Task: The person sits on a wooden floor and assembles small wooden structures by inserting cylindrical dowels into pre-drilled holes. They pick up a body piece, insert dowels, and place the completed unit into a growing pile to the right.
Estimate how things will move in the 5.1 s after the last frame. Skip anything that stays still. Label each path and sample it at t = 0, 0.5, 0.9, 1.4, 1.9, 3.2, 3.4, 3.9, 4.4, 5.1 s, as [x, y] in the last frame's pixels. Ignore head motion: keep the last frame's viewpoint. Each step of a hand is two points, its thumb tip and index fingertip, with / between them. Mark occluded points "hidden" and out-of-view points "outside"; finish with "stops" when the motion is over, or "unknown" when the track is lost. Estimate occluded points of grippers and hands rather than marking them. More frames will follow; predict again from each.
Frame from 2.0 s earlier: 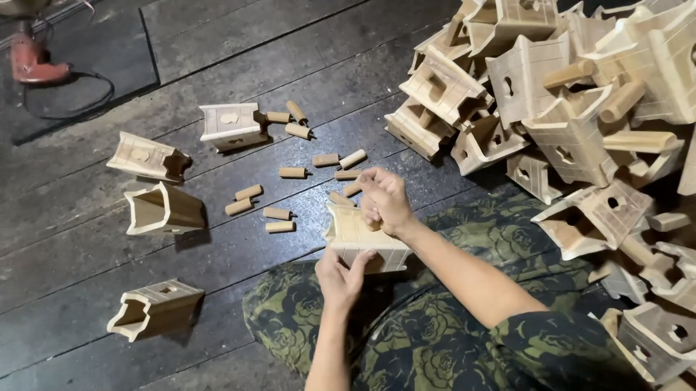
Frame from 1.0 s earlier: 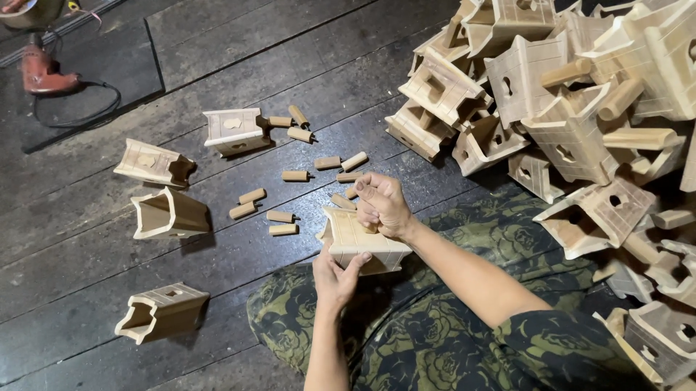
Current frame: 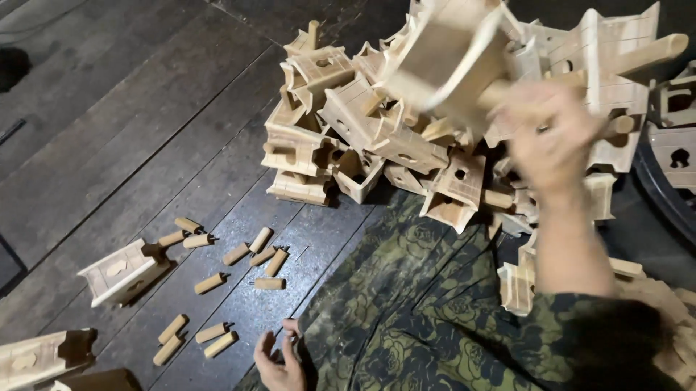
hollow wooden mug body: [448, 56] [355, 27] [343, 67] [345, 63] [353, 49] stops
wooden dowel handle: [511, 98] [393, 27] [386, 44] [380, 60] [375, 72] stops
hollow wooden mug body: outside outside outside outside outside [193, 334] [222, 303] [244, 294] [274, 306] [239, 313]
wooden dowel handle: [270, 283] [270, 283] [270, 283] [270, 283] [270, 283] [291, 270] [292, 266] [274, 261] [284, 275] [298, 293]
left hand: [286, 340]/[268, 335] [283, 340]/[279, 340] [281, 339]/[279, 336] [284, 338]/[281, 333] [236, 375]/[225, 371] [197, 371]/[208, 355] [236, 329]/[247, 320] [265, 322]/[278, 333] [298, 323]/[294, 326] [272, 316]/[271, 320]
right hand: [510, 94]/[525, 115] [377, 22]/[377, 27] [355, 90]/[357, 81] [362, 93]/[365, 82] [298, 137]/[288, 131] [287, 270]/[282, 267] [278, 268]/[281, 264] [263, 277]/[262, 266] [290, 316]/[290, 310] [305, 300]/[296, 287]

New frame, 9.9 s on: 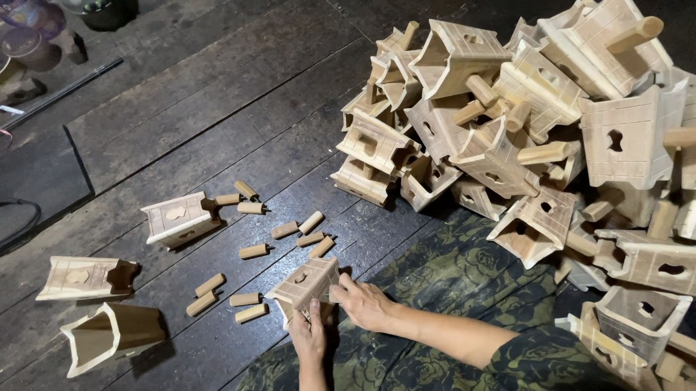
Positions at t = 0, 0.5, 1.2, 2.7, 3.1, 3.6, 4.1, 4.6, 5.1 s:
left hand: [314, 303]/[310, 298] [320, 301]/[315, 300] [317, 298]/[312, 295] [318, 294]/[313, 297] [319, 292]/[315, 290] [314, 295]/[311, 287] [314, 294]/[313, 291] [314, 295]/[310, 290] [323, 290]/[319, 298]
right hand: [346, 295]/[340, 291] [337, 296]/[343, 304] [342, 295]/[334, 287] [332, 288]/[332, 274] [334, 285]/[344, 300] [341, 296]/[342, 291] [339, 291]/[336, 287] stops

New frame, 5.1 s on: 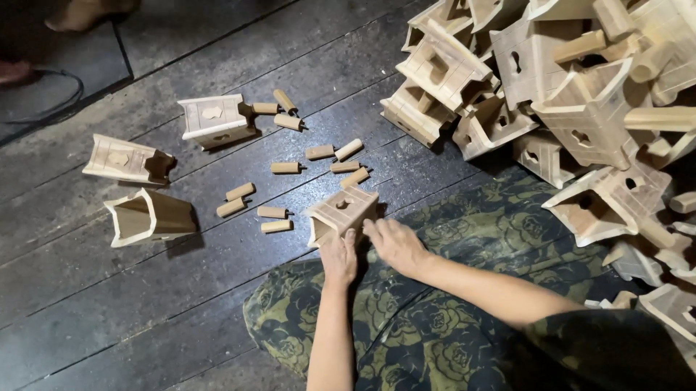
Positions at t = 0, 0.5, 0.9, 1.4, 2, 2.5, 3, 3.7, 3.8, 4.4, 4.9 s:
right hand: [368, 234]/[365, 226] [369, 235]/[364, 225] [378, 234]/[374, 214] [394, 208]/[380, 222] [376, 222]/[378, 229] [377, 226]/[372, 233] [378, 217]/[375, 226] [374, 243]/[367, 222] [374, 233]/[371, 227] [384, 236]/[377, 223] [381, 242]/[371, 218]

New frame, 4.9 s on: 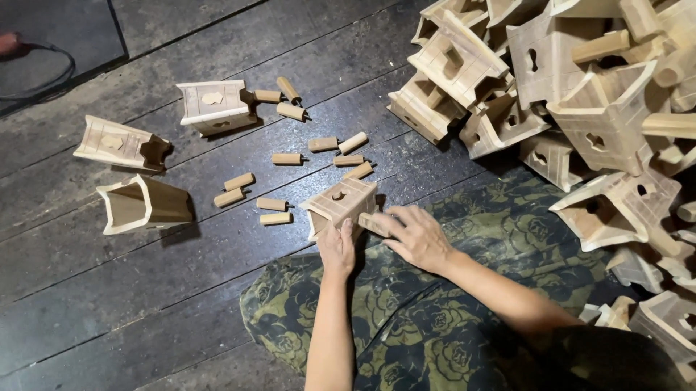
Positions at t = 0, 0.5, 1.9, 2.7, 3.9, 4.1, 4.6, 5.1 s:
hollow wooden mug body: [339, 205] [342, 204] [343, 203] [346, 203] [377, 230] [386, 269] [396, 270] [374, 251]
wooden dowel handle: [373, 224] [375, 221] [375, 220] [374, 223] [388, 210] [388, 242] [390, 238] [380, 226]
left hand: [350, 219]/[347, 225] [354, 220]/[349, 223] [360, 220]/[350, 226] [359, 223]/[353, 229] [363, 257]/[359, 240] [352, 269]/[356, 256] [363, 277]/[363, 259] [359, 266]/[352, 239]
right hand: [383, 236]/[374, 211] [381, 214]/[381, 226] [381, 221]/[377, 221] [367, 230]/[376, 224] [381, 213]/[361, 199] [396, 251]/[375, 237] [368, 254]/[357, 251] [367, 216]/[355, 216]

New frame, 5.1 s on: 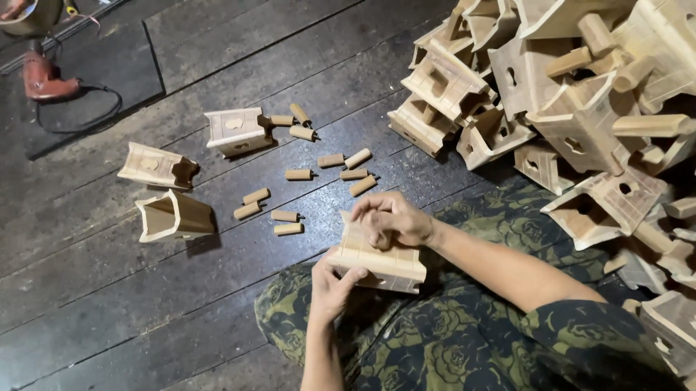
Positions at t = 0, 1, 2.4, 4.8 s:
hollow wooden mug body: [377, 256] [356, 237] [553, 190] [435, 78]
wooden dowel handle: [381, 231] [360, 212] [616, 196] [431, 69]
hollow wooden mug body: [174, 216] [174, 216] hidden [157, 227]
left hand: [365, 273]/[358, 247] [360, 252]/[346, 248] [335, 262]/[323, 252] [190, 229]/[150, 220]
right hand: [368, 223]/[357, 224] [353, 224]/[345, 197] [615, 200]/[632, 183] [549, 198]/[576, 183]

